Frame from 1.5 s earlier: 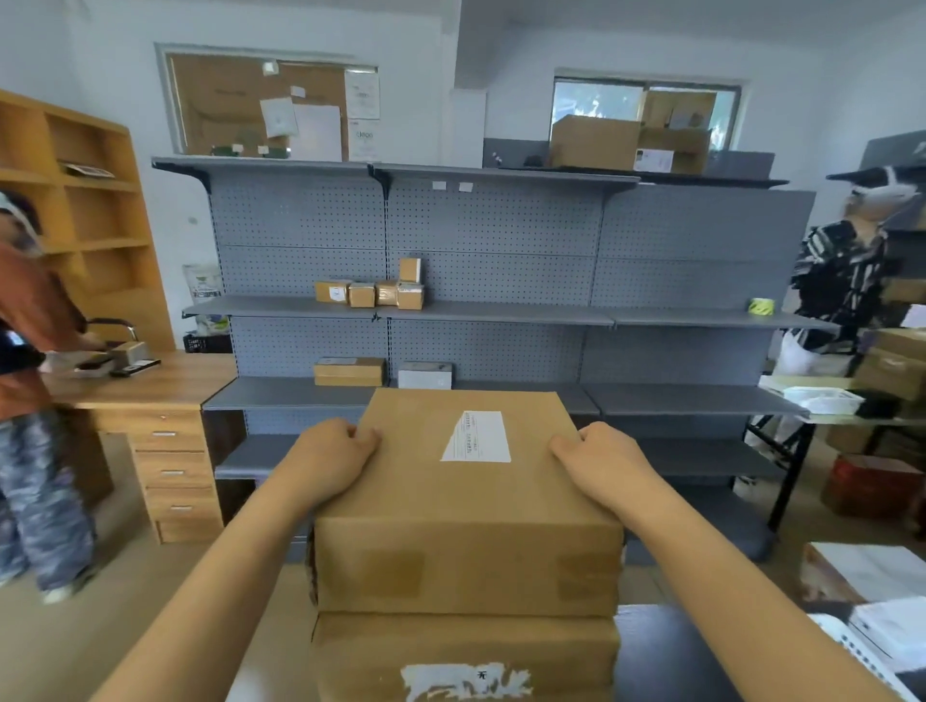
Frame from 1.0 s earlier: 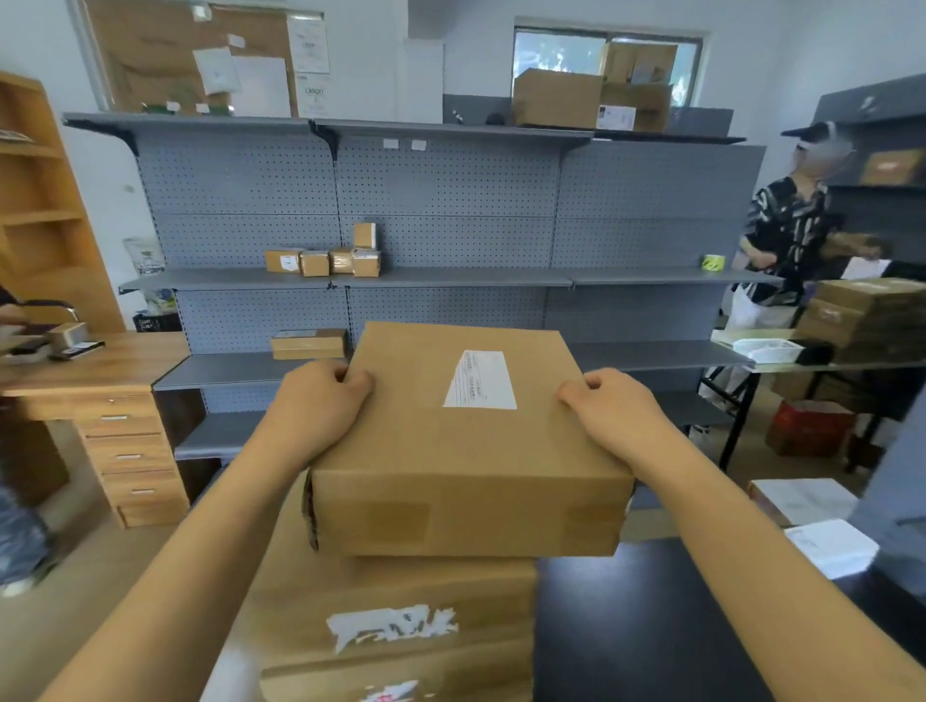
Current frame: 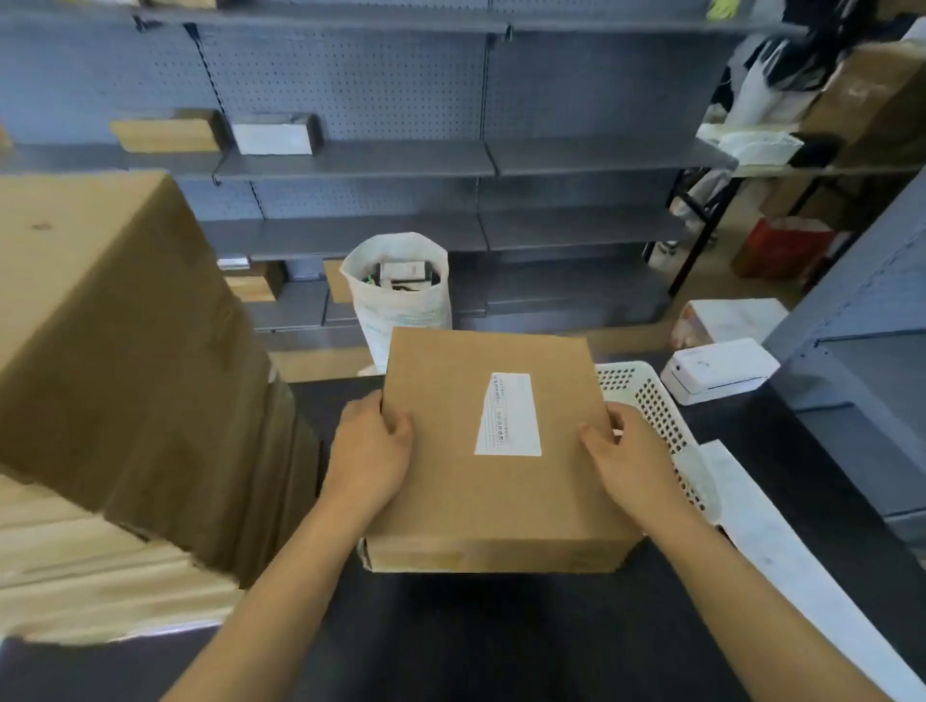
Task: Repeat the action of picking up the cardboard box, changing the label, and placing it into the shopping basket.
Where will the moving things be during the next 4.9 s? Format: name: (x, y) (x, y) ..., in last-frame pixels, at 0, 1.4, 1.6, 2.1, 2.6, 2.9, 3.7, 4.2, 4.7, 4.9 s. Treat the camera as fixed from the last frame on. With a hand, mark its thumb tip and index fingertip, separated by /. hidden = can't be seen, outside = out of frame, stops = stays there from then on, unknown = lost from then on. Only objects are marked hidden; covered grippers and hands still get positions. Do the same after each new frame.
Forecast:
brown cardboard box: (496, 446) (490, 517) stops
torn tapered white label: (509, 415) (500, 508) (500, 509) (497, 512) (501, 515) (501, 516) (501, 491) (581, 493) (687, 479) (661, 492)
left hand: (400, 402)/(399, 394) (454, 492)/(443, 456) (459, 495)/(444, 456) (459, 494)/(441, 456) (461, 494)/(444, 460) (457, 492)/(439, 460) (460, 493)/(441, 459) (531, 477)/(523, 454) (654, 487)/(639, 472) (648, 494)/(635, 482)
right hand: (583, 420)/(589, 402) (514, 466)/(514, 466) (512, 464)/(512, 469) (515, 482)/(512, 484) (512, 475)/(504, 482) (517, 486)/(512, 490) (522, 463)/(515, 461) (608, 472)/(596, 465) (696, 480)/(694, 461) (670, 482)/(666, 465)

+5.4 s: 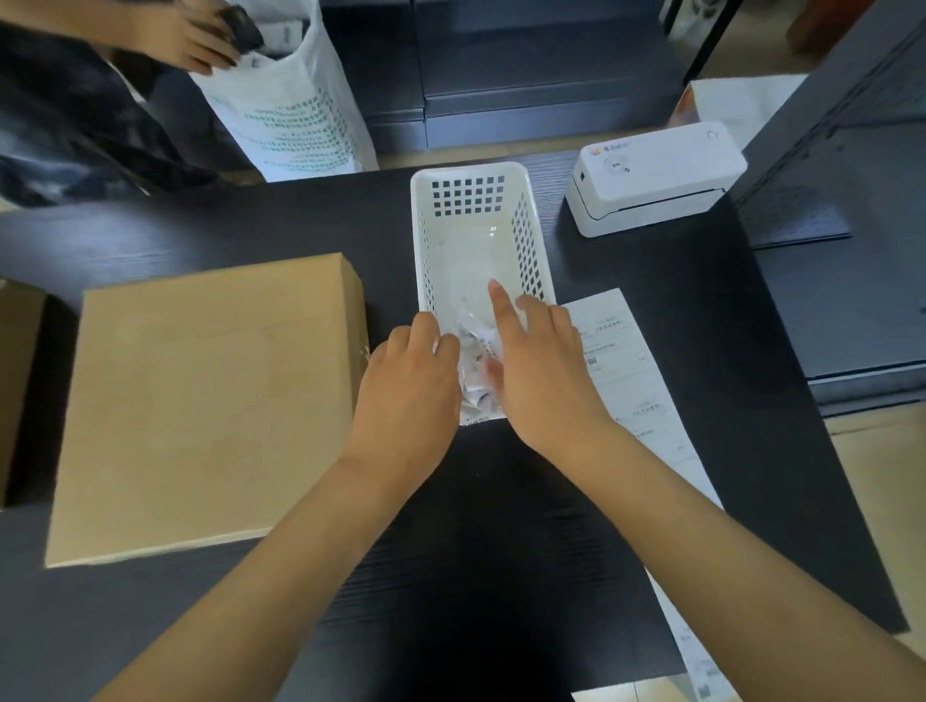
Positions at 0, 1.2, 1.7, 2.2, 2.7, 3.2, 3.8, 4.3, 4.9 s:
torn tapered white label: (476, 369) (501, 376) stops
long strip of label backing paper: (651, 420) (651, 420) (658, 445) (645, 449) (652, 435) (645, 446) (645, 442) (680, 472) (657, 462)
square printed shipping label: hidden (753, 655) (699, 514) (703, 515) (730, 487) (725, 501) (745, 522) (774, 497) (880, 521)
left hand: (450, 360)/(454, 323) (747, 565)/(707, 517) (693, 460)/(672, 399) (691, 462)/(679, 428) (738, 485)/(710, 461) (721, 497)/(699, 475) (718, 491)/(701, 507) (698, 404)/(669, 422) (780, 467)/(758, 497)
right hand: (478, 350)/(494, 272) (757, 510)/(743, 497) (743, 500)/(721, 495) (710, 543)/(734, 463) (715, 527)/(707, 486) (711, 530)/(712, 507) (721, 538)/(717, 500) (745, 576)/(763, 490) (827, 454)/(804, 485)

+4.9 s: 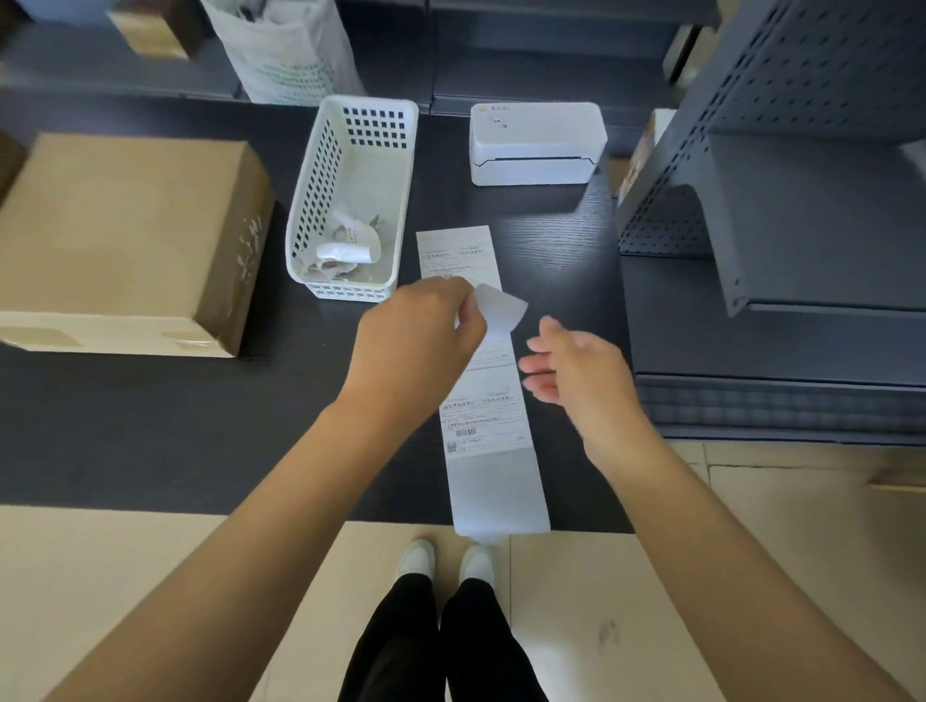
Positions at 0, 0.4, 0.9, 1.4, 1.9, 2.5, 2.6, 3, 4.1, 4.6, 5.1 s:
brown cardboard box: (130, 242) (130, 242) (130, 242) (130, 242) (130, 242) (130, 242) (130, 242) (130, 242) (143, 243) (89, 180) (92, 102)
square printed shipping label: (493, 310) (421, 309) (180, 222) (11, 168) (45, 178) (68, 195) (68, 195) (49, 191) (91, 207) outside outside
left hand: (465, 289)/(456, 319) (452, 356)/(463, 338) (117, 239)/(135, 247) outside (22, 189)/(40, 191) (73, 218)/(100, 195) (74, 218)/(99, 192) (59, 206)/(65, 155) (34, 197)/(37, 191) outside outside
right hand: (544, 321)/(529, 347) (460, 321)/(467, 317) (283, 229)/(290, 224) (118, 180)/(118, 181) (124, 188)/(130, 187) (118, 202)/(146, 203) (127, 211)/(163, 175) (85, 211)/(129, 165) (182, 208)/(233, 221) (127, 106)/(207, 138) (134, 2)/(254, 56)

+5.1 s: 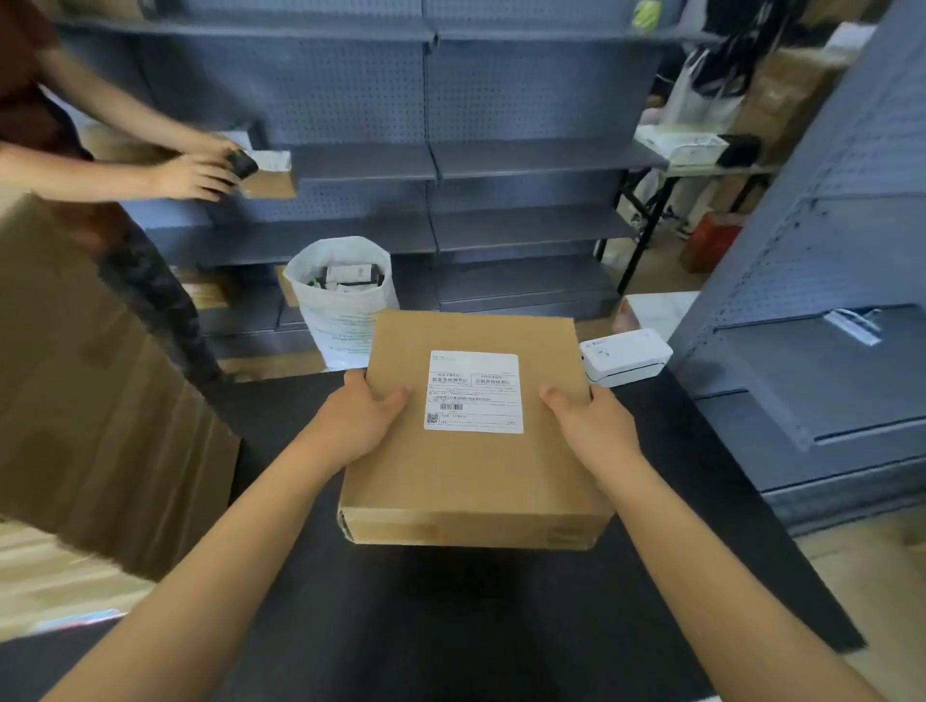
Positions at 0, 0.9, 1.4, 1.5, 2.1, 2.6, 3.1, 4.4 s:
brown cardboard box: (475, 427) outside outside outside outside outside outside outside
square printed shipping label: (475, 392) outside outside outside outside outside outside outside
left hand: (408, 379)/(372, 374) outside outside outside outside outside outside outside
right hand: (546, 381)/(572, 383) outside outside outside outside outside outside outside

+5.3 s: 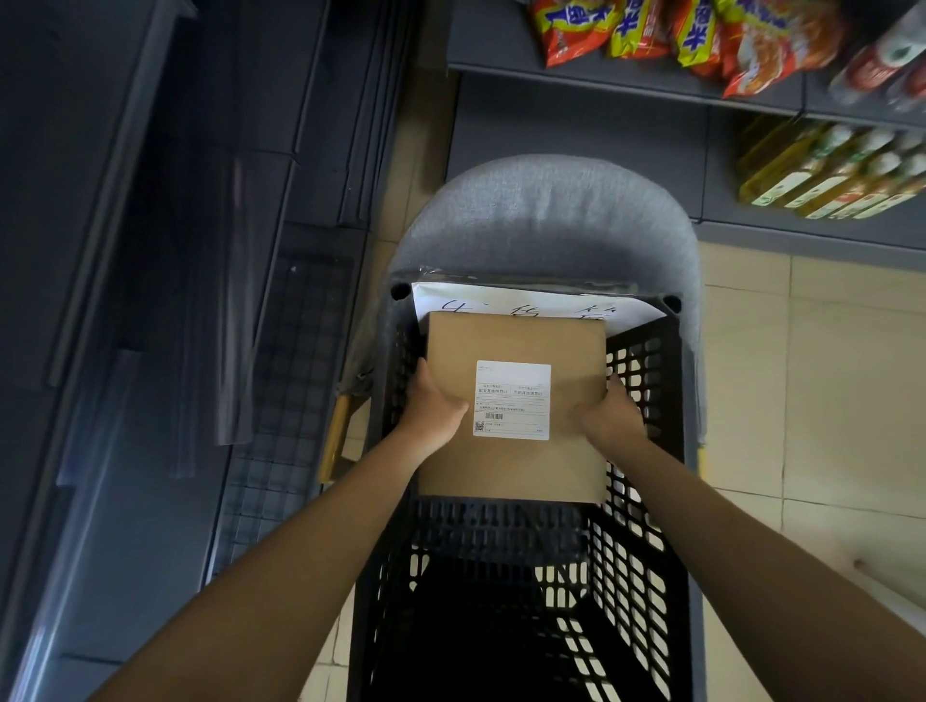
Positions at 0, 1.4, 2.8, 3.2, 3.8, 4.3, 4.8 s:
brown cardboard box: (514, 408) outside hidden hidden hidden hidden hidden
square printed shipping label: (512, 401) outside hidden hidden hidden hidden hidden
left hand: (462, 400)/(423, 354) outside unknown
right hand: (576, 402)/(611, 373) outside unknown

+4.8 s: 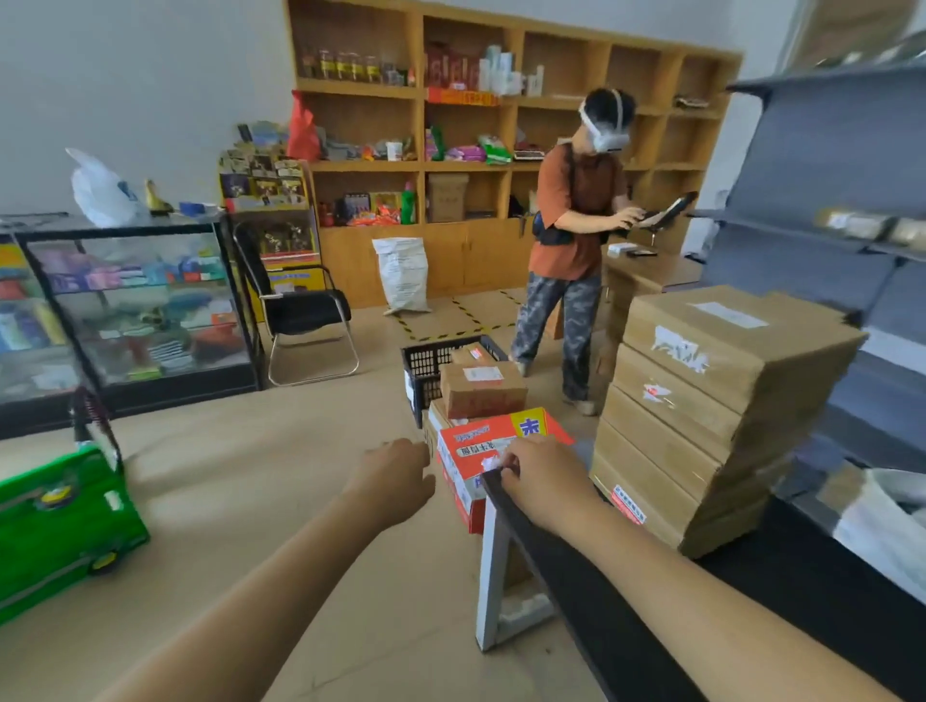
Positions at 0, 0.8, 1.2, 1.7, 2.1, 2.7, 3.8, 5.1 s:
cardboard box with white sticker residue: (741, 340) (741, 340) (725, 340) (751, 347) (884, 410) outside (864, 679) (878, 674)
torn rectangular white label: (728, 314) (728, 314) (727, 313) (757, 318) (896, 374) outside (852, 675) (825, 655)
left hand: (434, 466)/(427, 453) (640, 310)/(640, 301) (667, 289)/(663, 280) (690, 296)/(680, 299) (803, 338)/(788, 332) (864, 503)/(835, 471) (782, 630)/(772, 589) (796, 606)/(812, 585)
right hand: (505, 456)/(506, 459) (670, 316)/(666, 323) (763, 332)/(794, 340) (791, 340)/(824, 349) outside outside outside (832, 633)/(833, 627)

